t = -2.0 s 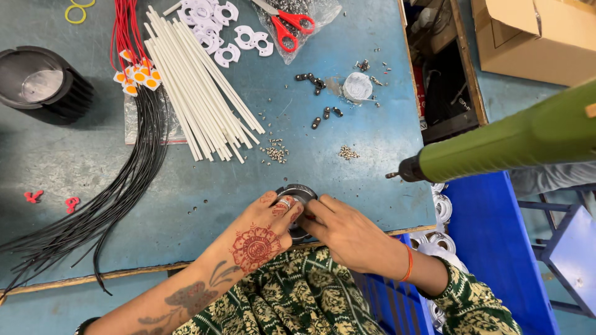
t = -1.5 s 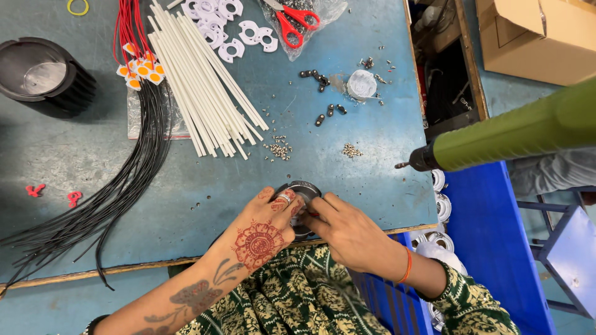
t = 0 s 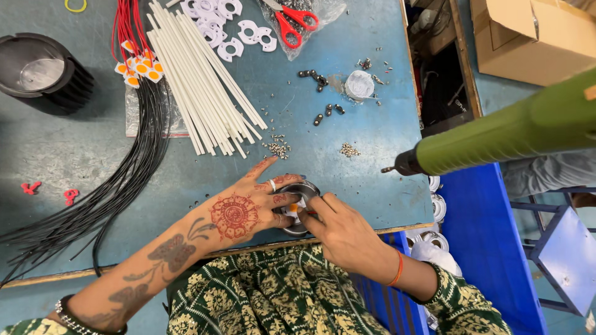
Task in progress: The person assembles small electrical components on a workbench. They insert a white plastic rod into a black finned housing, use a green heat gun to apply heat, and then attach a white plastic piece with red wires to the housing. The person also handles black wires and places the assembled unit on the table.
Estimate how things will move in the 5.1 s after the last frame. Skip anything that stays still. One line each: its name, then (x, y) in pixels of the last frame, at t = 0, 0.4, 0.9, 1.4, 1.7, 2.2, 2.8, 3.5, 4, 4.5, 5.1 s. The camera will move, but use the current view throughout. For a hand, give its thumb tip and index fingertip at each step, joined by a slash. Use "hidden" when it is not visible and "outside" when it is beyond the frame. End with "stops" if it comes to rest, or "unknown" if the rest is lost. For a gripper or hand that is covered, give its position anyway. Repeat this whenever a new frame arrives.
green electric screwdriver: (508, 133) (508, 133) (508, 133) (508, 133) (508, 133) (508, 133) (508, 133) (521, 23) (536, 190) (488, 210) (438, 214)
small metal screw: hidden hidden hidden hidden hidden (379, 162) (372, 149) (353, 162) (341, 237) (295, 225) hidden
left hand: (269, 219)/(292, 223) (270, 221)/(286, 222) (275, 219)/(284, 222) (266, 217)/(278, 220) (264, 215)/(279, 221) (269, 216)/(287, 219) (267, 214)/(288, 214) (268, 212)/(287, 212) (276, 211)/(286, 217) (274, 210)/(282, 220) (276, 210)/(275, 218)
right hand: (325, 233)/(305, 213) (326, 234)/(305, 216) (334, 225)/(307, 210) (343, 152)/(340, 146) (340, 157)/(343, 153) (377, 172)/(381, 161) (372, 156)/(379, 143) (467, 151)/(472, 57) outside/(545, 148) (507, 274)/(430, 189) (427, 259)/(393, 190)

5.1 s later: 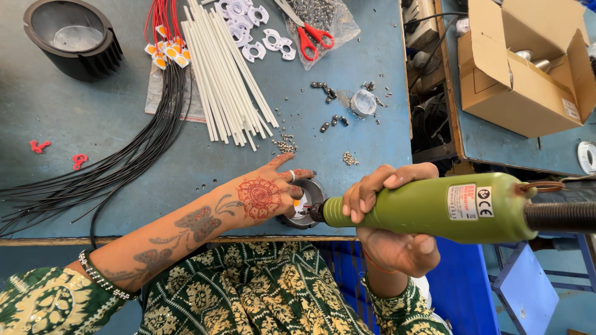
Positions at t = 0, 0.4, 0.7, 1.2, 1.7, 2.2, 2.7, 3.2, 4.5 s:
black finned housing: (302, 204) (301, 204) (303, 204) (302, 198) (299, 204) (301, 209) stops
green electric screwdriver: (433, 208) (418, 200) (413, 204) (462, 187) (505, 180) (498, 77) stops
left hand: (277, 207)/(275, 215) (278, 209)/(278, 216) (279, 211)/(282, 216) (271, 204)/(298, 205) (293, 234)/(287, 177) (304, 239)/(281, 191) (301, 243)/(286, 208) (302, 241)/(287, 207) (302, 238)/(284, 204)
right hand: (425, 239)/(397, 185) (412, 234)/(383, 181) (408, 235)/(376, 185) (477, 220)/(425, 166) (441, 215)/(471, 194) (298, 207)/(307, 175) (296, 213)/(299, 188) (297, 208)/(301, 186) (294, 207)/(300, 184)

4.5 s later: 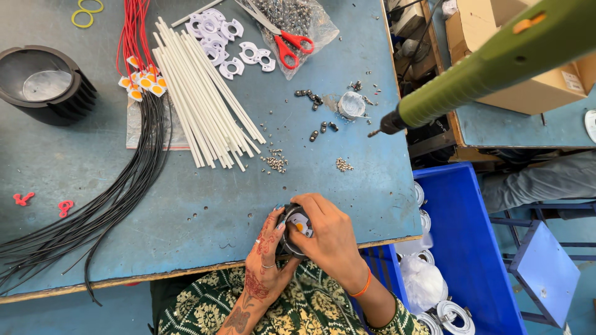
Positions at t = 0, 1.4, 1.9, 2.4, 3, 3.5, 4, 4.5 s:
green electric screwdriver: (494, 63) (519, 162) (518, 163) (517, 196) (499, 223) (496, 223) (496, 218) (411, 195)
small metal screw: hidden hidden (263, 168) (305, 235) (314, 252) (317, 250) (314, 247) hidden
left hand: (305, 253)/(281, 224) (257, 172)/(258, 166) (257, 172)/(257, 166) (295, 241)/(294, 231) (309, 258)/(298, 252) (312, 263)/(315, 254) (314, 248)/(302, 233) (318, 263)/(285, 193)
right hand: (292, 226)/(295, 202) (567, 224)/(579, 136) (558, 260)/(520, 143) (594, 297)/(478, 190) outside/(483, 223) outside/(478, 223) (589, 306)/(466, 215) (430, 250)/(378, 186)

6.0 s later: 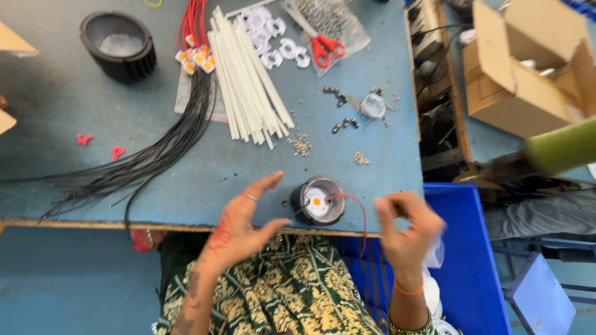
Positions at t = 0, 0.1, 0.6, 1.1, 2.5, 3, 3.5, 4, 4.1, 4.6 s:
black finned housing: (319, 201) (319, 201) (316, 216) (308, 229) (281, 202) (296, 204) (288, 197) (283, 202) stops
white LED module with red and black wires: (317, 202) (317, 202) (320, 216) (305, 229) (277, 200) hidden hidden hidden hidden hidden
left hand: (286, 222)/(275, 172) (264, 213)/(253, 172) (274, 247)/(269, 185) (305, 251)/(302, 196) (275, 220)/(265, 181) (273, 228)/(290, 181) (254, 220)/(255, 206) (249, 222)/(252, 215) (240, 219)/(242, 212) (77, 305)/(85, 286)
right hand: (383, 203)/(388, 207) (347, 209)/(354, 217) (338, 213)/(330, 194) (287, 206)/(278, 196) (286, 214)/(281, 205) (307, 199)/(309, 177) (302, 190)/(291, 168) (292, 205)/(287, 164) (281, 219)/(286, 167) (276, 226)/(285, 173)

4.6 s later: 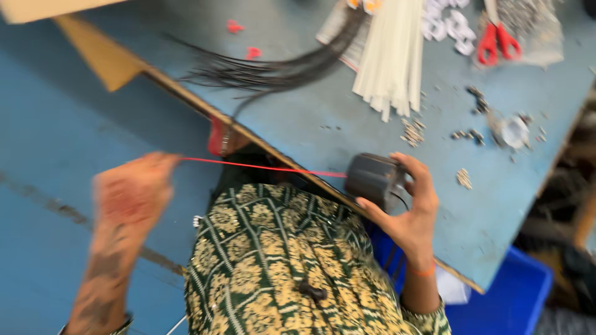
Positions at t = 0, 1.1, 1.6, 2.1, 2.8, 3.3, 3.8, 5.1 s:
black finned housing: (374, 182) (364, 180) (363, 182) (360, 183) (357, 184) (369, 181) (370, 178) (357, 179)
left hand: (165, 171)/(177, 160) (348, 202)/(364, 148) (346, 203)/(364, 149) (344, 203)/(364, 150) (343, 199)/(365, 154) (347, 205)/(371, 152) (344, 197)/(365, 145) (325, 177)/(343, 152)
right hand: (357, 198)/(397, 153) (437, 241)/(432, 230) (483, 289)/(486, 286) (382, 211)/(385, 206) (356, 189)/(362, 182) (374, 196)/(373, 188) (380, 184)/(381, 179) (366, 194)/(366, 183)

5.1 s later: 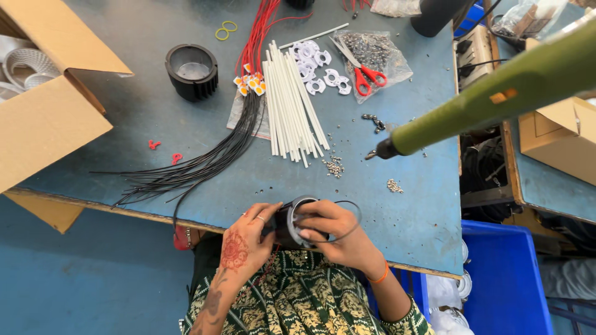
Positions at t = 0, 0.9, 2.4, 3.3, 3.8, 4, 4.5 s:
black finned housing: (296, 223) (299, 208) (293, 207) (296, 212) (309, 218) stops
left hand: (272, 232)/(278, 204) (131, 289)/(131, 277) (280, 233)/(281, 206) (286, 230)/(283, 208) (301, 243)/(301, 239) stops
right hand: (306, 235)/(302, 225) (304, 236)/(311, 214) (300, 215)/(301, 209) (306, 218)/(312, 207) (313, 228)/(318, 197) stops

